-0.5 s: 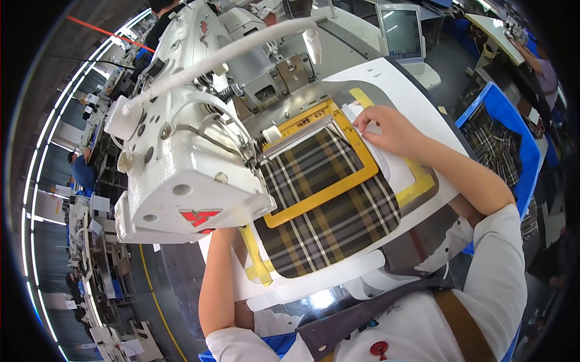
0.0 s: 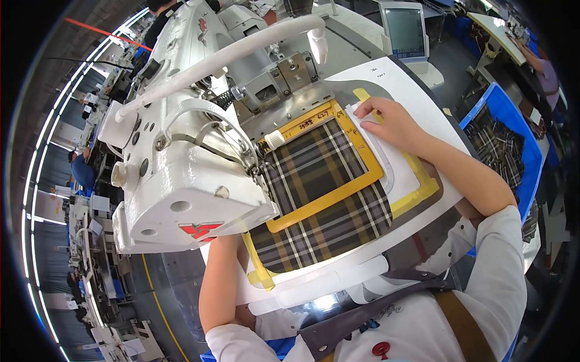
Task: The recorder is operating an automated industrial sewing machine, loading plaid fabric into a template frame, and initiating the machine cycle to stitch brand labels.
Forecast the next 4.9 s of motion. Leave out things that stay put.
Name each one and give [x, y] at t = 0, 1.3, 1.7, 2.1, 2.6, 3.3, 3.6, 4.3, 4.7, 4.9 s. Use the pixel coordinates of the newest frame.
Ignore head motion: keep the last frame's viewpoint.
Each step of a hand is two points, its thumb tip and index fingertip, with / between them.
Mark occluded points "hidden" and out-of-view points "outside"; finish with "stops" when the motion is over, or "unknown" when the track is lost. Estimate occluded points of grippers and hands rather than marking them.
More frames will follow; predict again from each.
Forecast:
large plaid fabric panel with white backing: [317, 199] [319, 176] [320, 170] [313, 174] stops
plaid pocket piece with brand label: hidden hidden hidden [505, 186] [498, 192] [489, 141] [341, 168] [313, 169] [318, 166] [318, 164]
left hand: [242, 204]/[238, 193] [310, 266]/[298, 235] [306, 266]/[296, 239] [288, 262]/[283, 241] [278, 256]/[276, 240] [287, 262]/[285, 248] [247, 243]/[246, 233] [265, 191]/[262, 173] [265, 196]/[265, 180] [269, 189]/[269, 171]
right hand: [365, 123]/[364, 117] [385, 218]/[377, 198] [383, 224]/[376, 203] [367, 225]/[362, 202] [492, 169]/[494, 163] [483, 102]/[470, 89] [316, 145]/[319, 139] [281, 164]/[276, 153] [309, 227]/[294, 216] [309, 224]/[296, 213]

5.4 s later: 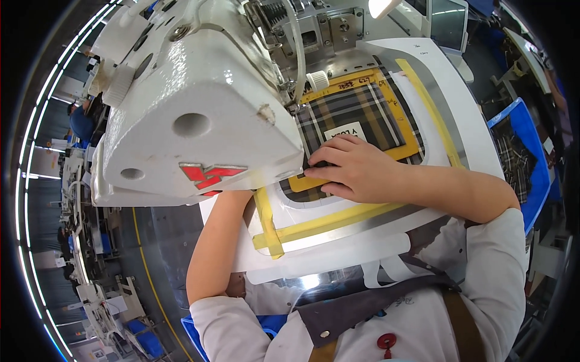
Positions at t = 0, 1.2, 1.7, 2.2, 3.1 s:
plaid pocket piece with brand label: [346, 126] [347, 128] [341, 137] [338, 139] [340, 143]
left hand: [280, 134]/[286, 123] [266, 133]/[276, 117] [266, 154]/[267, 141] [259, 157]/[253, 143] [279, 169]/[270, 165]
right hand: [326, 190]/[312, 175] [328, 186]/[315, 172] [312, 155]/[299, 131] [340, 148]/[329, 120] [387, 129]/[379, 104]

